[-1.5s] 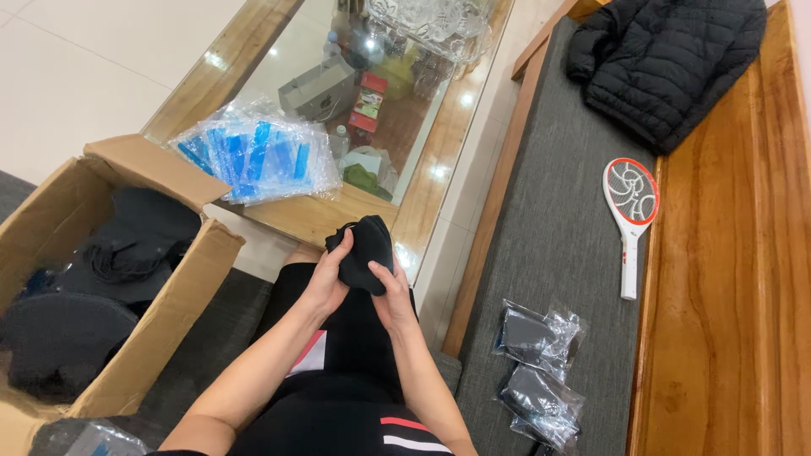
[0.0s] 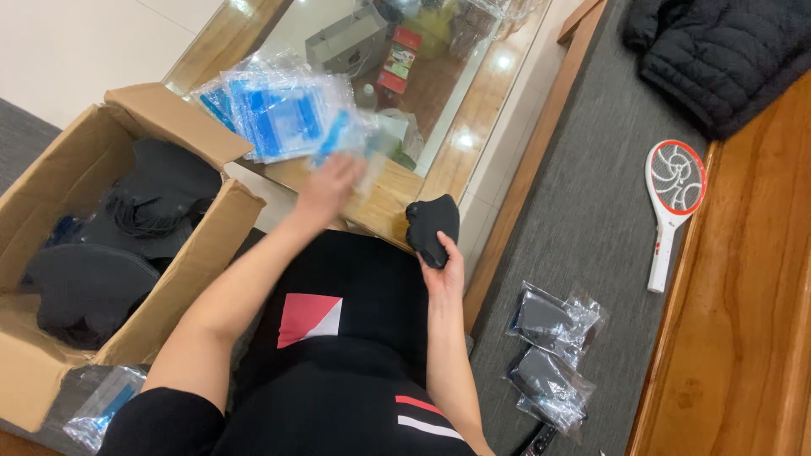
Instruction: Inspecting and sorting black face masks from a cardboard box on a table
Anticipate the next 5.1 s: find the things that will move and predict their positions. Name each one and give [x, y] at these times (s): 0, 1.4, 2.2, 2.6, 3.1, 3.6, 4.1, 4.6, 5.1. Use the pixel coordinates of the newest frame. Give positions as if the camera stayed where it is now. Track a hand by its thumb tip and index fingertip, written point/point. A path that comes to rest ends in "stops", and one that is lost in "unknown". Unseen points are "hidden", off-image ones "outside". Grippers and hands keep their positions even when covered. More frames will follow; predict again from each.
small stack of black masks: [433, 228] [417, 225] [408, 224] [415, 227] [412, 227] [421, 224] [429, 228] [406, 226] [416, 223]
clear plastic bag with blue strip: [351, 146] [346, 198] [356, 188] [365, 193] [370, 178] [392, 182] [424, 203] [404, 210] [419, 219]
left hand: [349, 182]/[363, 165] [391, 211]/[393, 200] [374, 201]/[374, 199] [390, 209]/[389, 205] [384, 202]/[392, 186] [407, 211]/[408, 209] [405, 225]/[349, 187] [406, 229]/[395, 214] [394, 240]/[394, 232]
right hand: [438, 227]/[441, 232] [417, 229]/[428, 217] [408, 230]/[421, 216] [412, 231]/[423, 219] [409, 231]/[421, 218] [414, 225]/[424, 212] [437, 222]/[442, 219] [421, 235]/[429, 218] [433, 227]/[442, 217]

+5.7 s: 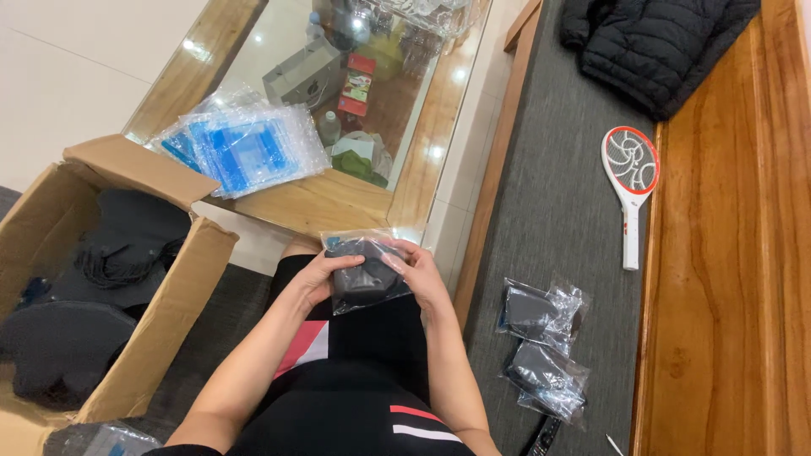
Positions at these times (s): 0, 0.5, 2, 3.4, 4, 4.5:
small stack of black masks: [367, 270] [373, 244] [413, 231] [507, 366] stops
clear plastic bag with blue strip: [367, 267] [369, 239] [421, 229] [503, 368] stops
left hand: [369, 259]/[363, 245] [360, 240]/[354, 208] [384, 236]/[375, 203] [324, 280]/[326, 269] outside [71, 339]/[55, 288]
right hand: [381, 255]/[385, 240] [375, 252]/[403, 222] [403, 239]/[416, 228] [496, 326]/[500, 322] [360, 281]/[358, 279] [355, 282]/[353, 280]

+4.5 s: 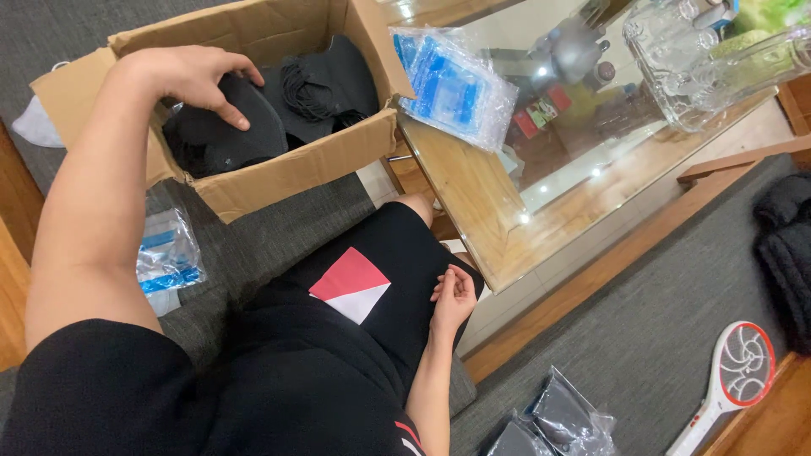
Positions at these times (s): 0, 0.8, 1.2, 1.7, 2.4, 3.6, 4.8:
thick stack of black masks: [231, 127] [246, 90] [446, 233] [502, 222] [502, 226] [462, 225] [431, 211]
left hand: [244, 130]/[260, 83] [260, 95]/[231, 43] [455, 234]/[459, 229] [523, 235]/[543, 209] [508, 230]/[543, 223] [477, 252]/[463, 228] [448, 231]/[443, 211]
right hand: [452, 270]/[450, 267] [451, 272]/[449, 269] [446, 246]/[504, 220] [507, 242]/[528, 226] [513, 248]/[532, 230] [485, 256]/[516, 245] [513, 266]/[533, 277]

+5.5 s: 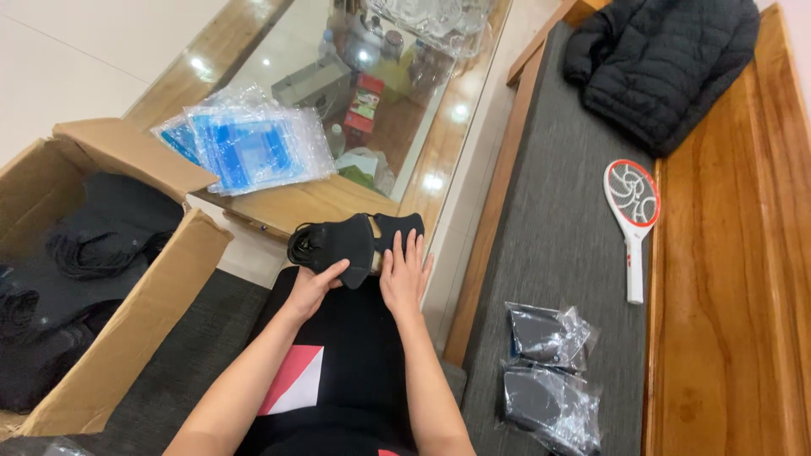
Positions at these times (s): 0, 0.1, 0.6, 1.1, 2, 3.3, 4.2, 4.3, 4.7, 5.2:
black face mask: hidden hidden hidden hidden [355, 244] [399, 236] stops
left hand: [347, 262]/[332, 240] [349, 263]/[337, 244] [351, 265]/[344, 249] [354, 264]/[346, 251] [354, 266]/[348, 252] [346, 262]/[338, 245] [348, 259]/[343, 245] [348, 260]/[344, 246] stops
right hand: [388, 252]/[397, 231] [391, 249]/[401, 230] [360, 262]/[373, 232] [358, 263]/[375, 238] [356, 266]/[372, 250] [409, 252]/[410, 252] [402, 249]/[408, 243] [383, 249]/[392, 237] [357, 262]/[381, 230] [363, 258]/[375, 230]

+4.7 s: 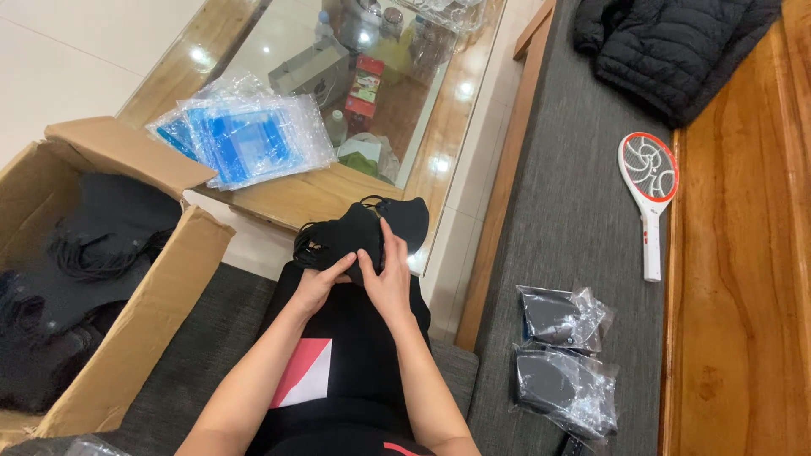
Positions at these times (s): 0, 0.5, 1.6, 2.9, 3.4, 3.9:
thick stack of black masks: [342, 243] [341, 242] [337, 240] [325, 232] [333, 237] [344, 252]
black face mask: hidden hidden [360, 228] [406, 223] [403, 220] [406, 215]
left hand: [358, 254]/[352, 243] [357, 251]/[350, 241] [355, 249]/[346, 238] [337, 247]/[336, 238] [350, 247]/[344, 235] [367, 263]/[358, 249]
right hand: [360, 254]/[383, 220] [366, 249]/[376, 220] [359, 256]/[360, 250] [408, 237]/[431, 232] [406, 234]/[414, 227] [372, 234]/[373, 214]

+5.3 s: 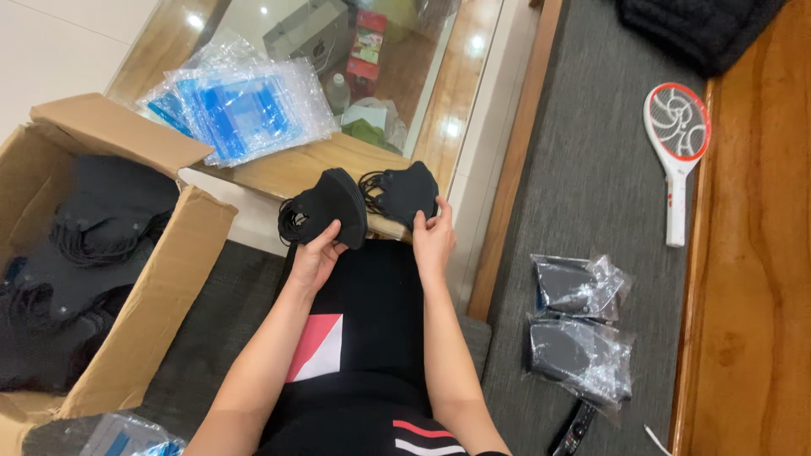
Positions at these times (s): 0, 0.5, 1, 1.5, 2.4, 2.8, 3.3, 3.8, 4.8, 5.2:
thick stack of black masks: [326, 210] [335, 215] [342, 220] [349, 230] [337, 217] [327, 213] [318, 207] [329, 210] [316, 229] [282, 204]
black face mask: hidden hidden hidden [369, 218] [360, 203] [382, 188] [409, 188] [407, 187] [395, 174] [395, 174]
left hand: [338, 219]/[334, 210] [348, 224]/[341, 209] [361, 229]/[353, 215] [372, 239]/[364, 224] [363, 237]/[354, 222] [350, 226]/[344, 211] [331, 218]/[324, 205] [342, 225]/[336, 205] [344, 240]/[332, 226] [317, 213]/[301, 208]
right hand: [422, 214]/[438, 202] [414, 210]/[435, 200] [369, 219]/[390, 191] [372, 215]/[375, 192] [368, 226]/[368, 221] [402, 205]/[404, 199] [423, 203]/[428, 199] [417, 205]/[430, 192] [344, 207]/[351, 195] [314, 212]/[315, 204]

